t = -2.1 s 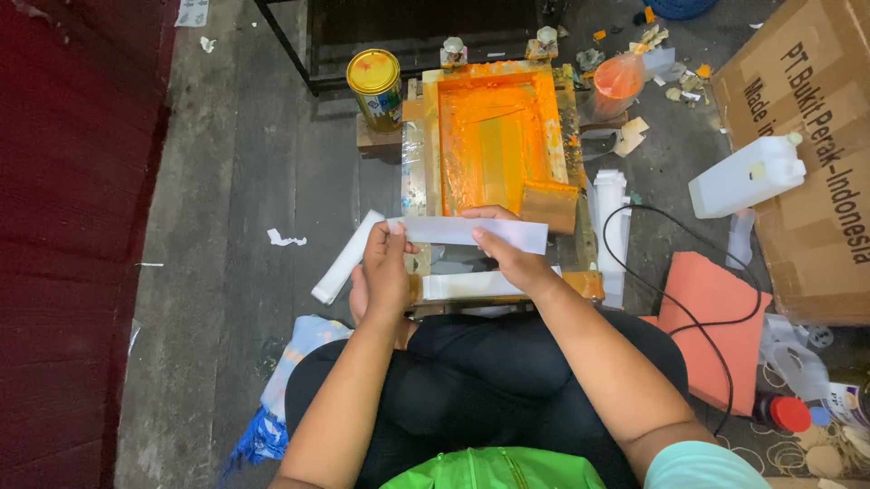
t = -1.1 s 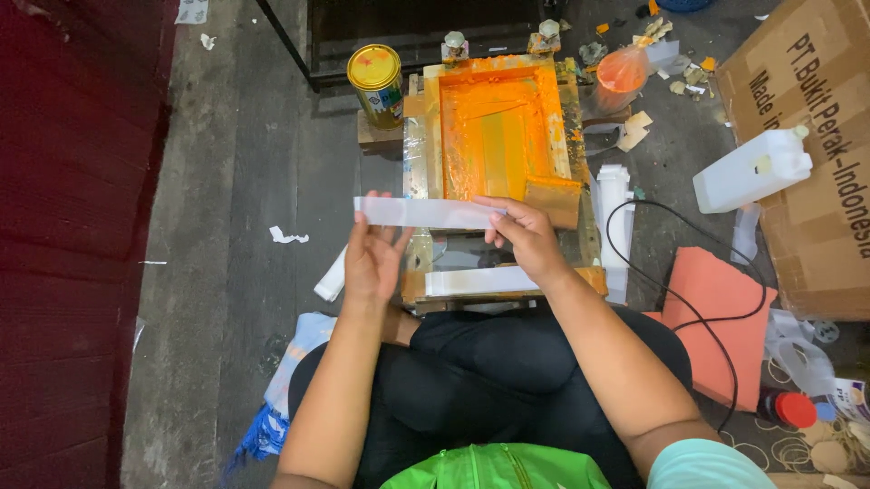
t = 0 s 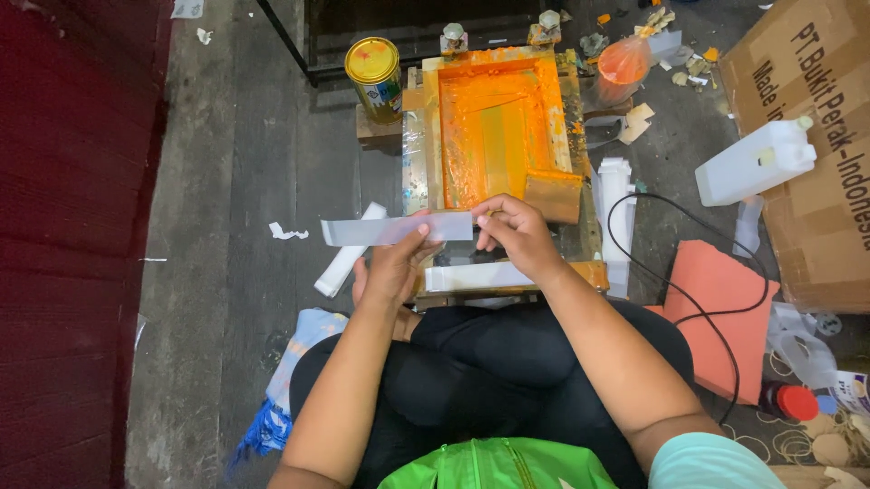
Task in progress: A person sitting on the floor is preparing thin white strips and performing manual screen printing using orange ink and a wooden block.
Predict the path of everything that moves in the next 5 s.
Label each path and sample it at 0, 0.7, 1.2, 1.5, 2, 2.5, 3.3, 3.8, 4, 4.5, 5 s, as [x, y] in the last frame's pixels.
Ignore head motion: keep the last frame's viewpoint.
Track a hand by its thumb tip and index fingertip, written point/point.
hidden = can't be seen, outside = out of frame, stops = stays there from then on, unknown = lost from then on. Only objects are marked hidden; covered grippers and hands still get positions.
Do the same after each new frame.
thin translucent white strip: [398, 230] [416, 221] [438, 211] [446, 205] [454, 200] [457, 201] [474, 208] [522, 240] [521, 239] [487, 241] [450, 241]
left hand: [428, 228]/[424, 209] [421, 224]/[419, 209] [397, 216]/[393, 207] [384, 213]/[379, 205] [386, 218]/[376, 219] [369, 224]/[382, 209] [408, 223]/[401, 216] [453, 249]/[449, 234] [452, 247]/[445, 235] [420, 225]/[412, 236] [369, 215]/[381, 244]
right hand: [479, 219]/[472, 212] [482, 214]/[480, 204] [506, 198]/[503, 188] [515, 191]/[512, 183] [521, 192]/[517, 192] [540, 198]/[520, 187] [464, 220]/[465, 212] [450, 242]/[436, 226] [452, 244]/[437, 228] [453, 242]/[439, 225] [454, 240]/[440, 221]

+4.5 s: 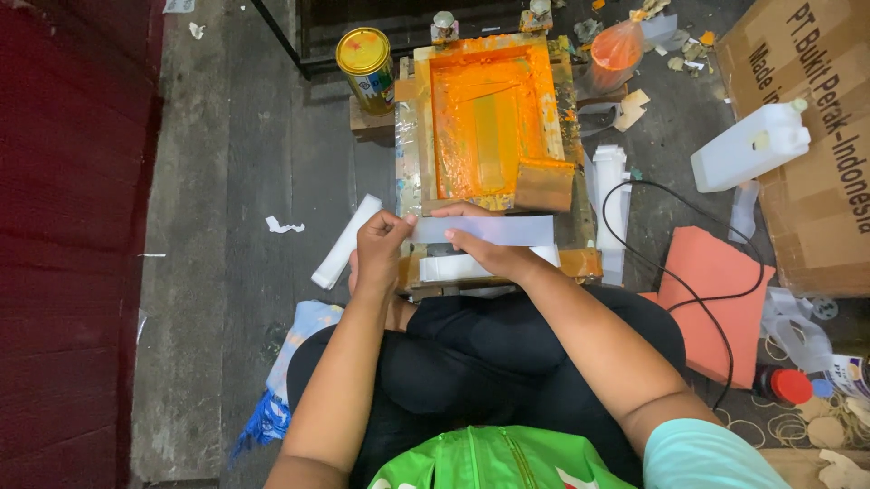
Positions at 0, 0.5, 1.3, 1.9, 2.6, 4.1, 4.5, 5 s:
thin translucent white strip: [481, 230] [444, 230] [409, 212] [401, 215] [400, 226] [462, 198] [468, 223] [494, 204]
left hand: [415, 215]/[407, 226] [364, 205]/[376, 234] [335, 206]/[339, 216] [396, 219]/[408, 188] [444, 226]/[446, 208] [401, 209]/[394, 194] [411, 209]/[408, 201] [431, 218]/[426, 214]
right hand: [446, 231]/[432, 213] [448, 228]/[434, 210] [471, 205]/[458, 193] [459, 216]/[451, 203] [450, 239]/[448, 235] [512, 192]/[512, 189] [517, 239]/[518, 235] [539, 198]/[544, 194]

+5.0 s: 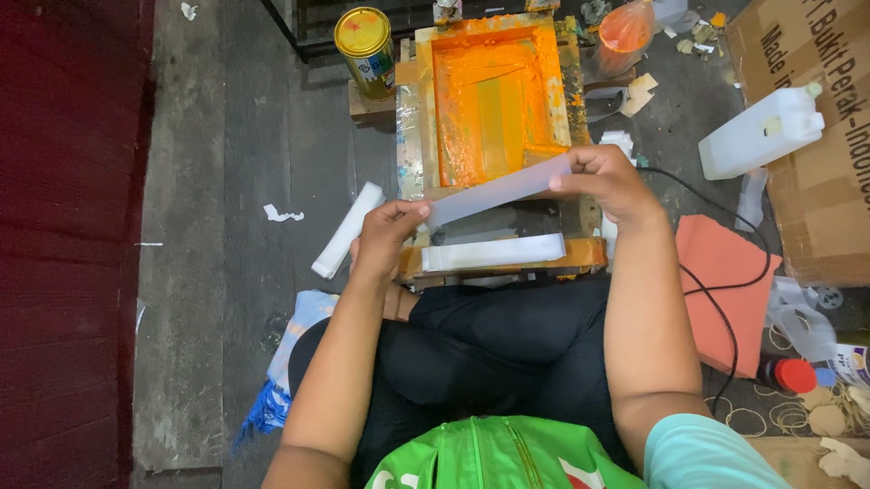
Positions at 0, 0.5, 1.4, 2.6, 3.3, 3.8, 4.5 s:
thin translucent white strip: [498, 192] [514, 184] [490, 194] [327, 232] [340, 223] stops
left hand: [433, 206]/[428, 202] [460, 235]/[458, 231] [430, 234]/[433, 228] [298, 272]/[302, 266] [328, 264]/[312, 249] [342, 265]/[322, 251] [329, 265]/[294, 218]
right hand: [545, 186]/[550, 181] [556, 144]/[562, 146] [532, 158]/[540, 161] [354, 189]/[364, 193] [371, 190]/[384, 179] [372, 205]/[348, 187] [360, 218]/[340, 179]

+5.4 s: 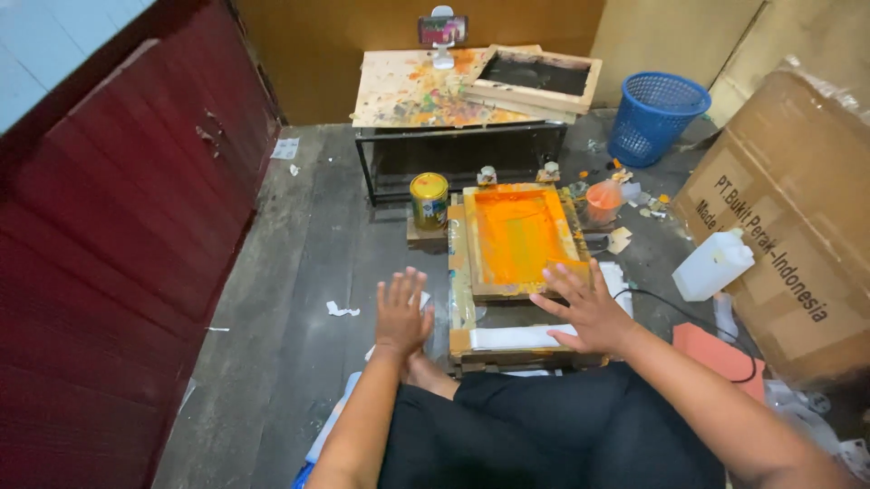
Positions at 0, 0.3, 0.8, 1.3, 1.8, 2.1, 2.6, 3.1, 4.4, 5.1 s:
thin translucent white strip: hidden [525, 336] [525, 336] [525, 336] [525, 336] [525, 336] [529, 339] [528, 340] [529, 328] [546, 312]
left hand: [430, 308]/[423, 272] [501, 347]/[483, 295] [493, 358]/[485, 318] [488, 355]/[486, 321] [497, 351]/[498, 323] [498, 349]/[502, 318] [495, 352]/[500, 324] [496, 351]/[500, 326] [481, 335]/[476, 332] [493, 320]/[491, 318]
right hand: [546, 330]/[528, 299] [553, 338]/[542, 297] [555, 351]/[542, 313] [562, 349]/[549, 323] [566, 345]/[555, 327] [564, 346]/[549, 326] [565, 346]/[552, 327] [565, 349]/[553, 328] [573, 335]/[573, 334] [604, 315]/[598, 314]

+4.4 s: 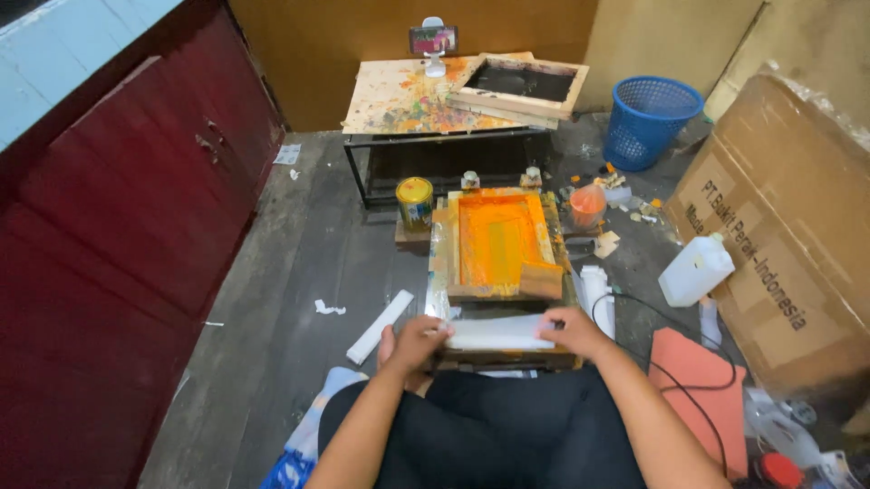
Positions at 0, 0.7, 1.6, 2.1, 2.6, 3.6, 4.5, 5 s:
thin translucent white strip: [498, 327] [507, 313] [504, 306] [532, 313] [525, 311] [499, 321] [458, 328] [453, 329]
left hand: [450, 333]/[446, 330] [450, 317]/[451, 316] [444, 304]/[445, 305] [477, 318]/[474, 324] [476, 309]/[471, 321] [453, 325]/[453, 326] [464, 324]/[466, 309] [483, 342]/[468, 322]
right hand: [537, 335]/[538, 334] [564, 315]/[559, 314] [559, 302]/[535, 287] [505, 314]/[498, 297] [505, 314]/[505, 314] [547, 313]/[540, 307] [506, 338]/[498, 327] [494, 352]/[487, 342]

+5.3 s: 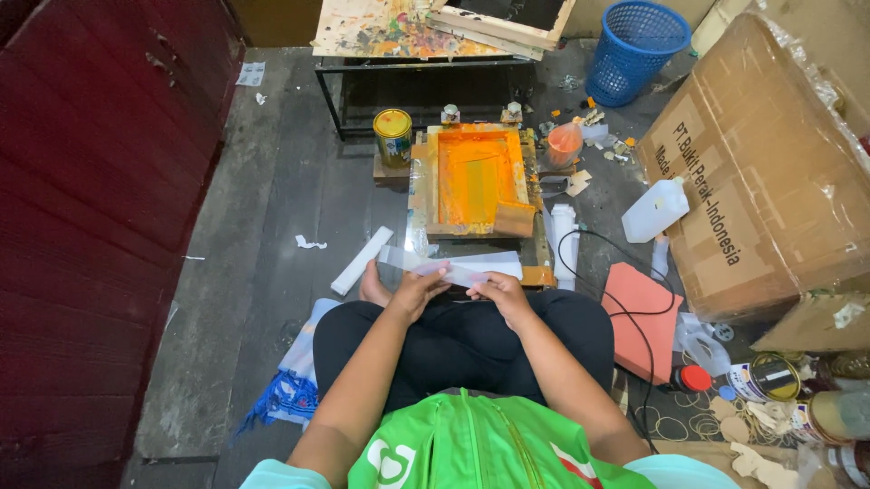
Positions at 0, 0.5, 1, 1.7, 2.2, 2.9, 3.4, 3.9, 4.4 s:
thin translucent white strip: [432, 268] [462, 258] [461, 252] [459, 258] [466, 258] [469, 251] [464, 259] [469, 259] [469, 252]
left hand: [448, 270]/[444, 260] [416, 252]/[413, 249] [413, 251]/[410, 245] [404, 259]/[409, 249] [416, 257]/[414, 246] [421, 260]/[417, 252] [423, 266]/[417, 255] stops
right hand: [474, 283]/[470, 278] [501, 258]/[499, 255] [505, 255]/[505, 249] [522, 256]/[510, 254] [511, 258]/[515, 236] [438, 256]/[438, 237] [430, 260]/[429, 249] [481, 257]/[482, 246] [499, 239]/[503, 231]

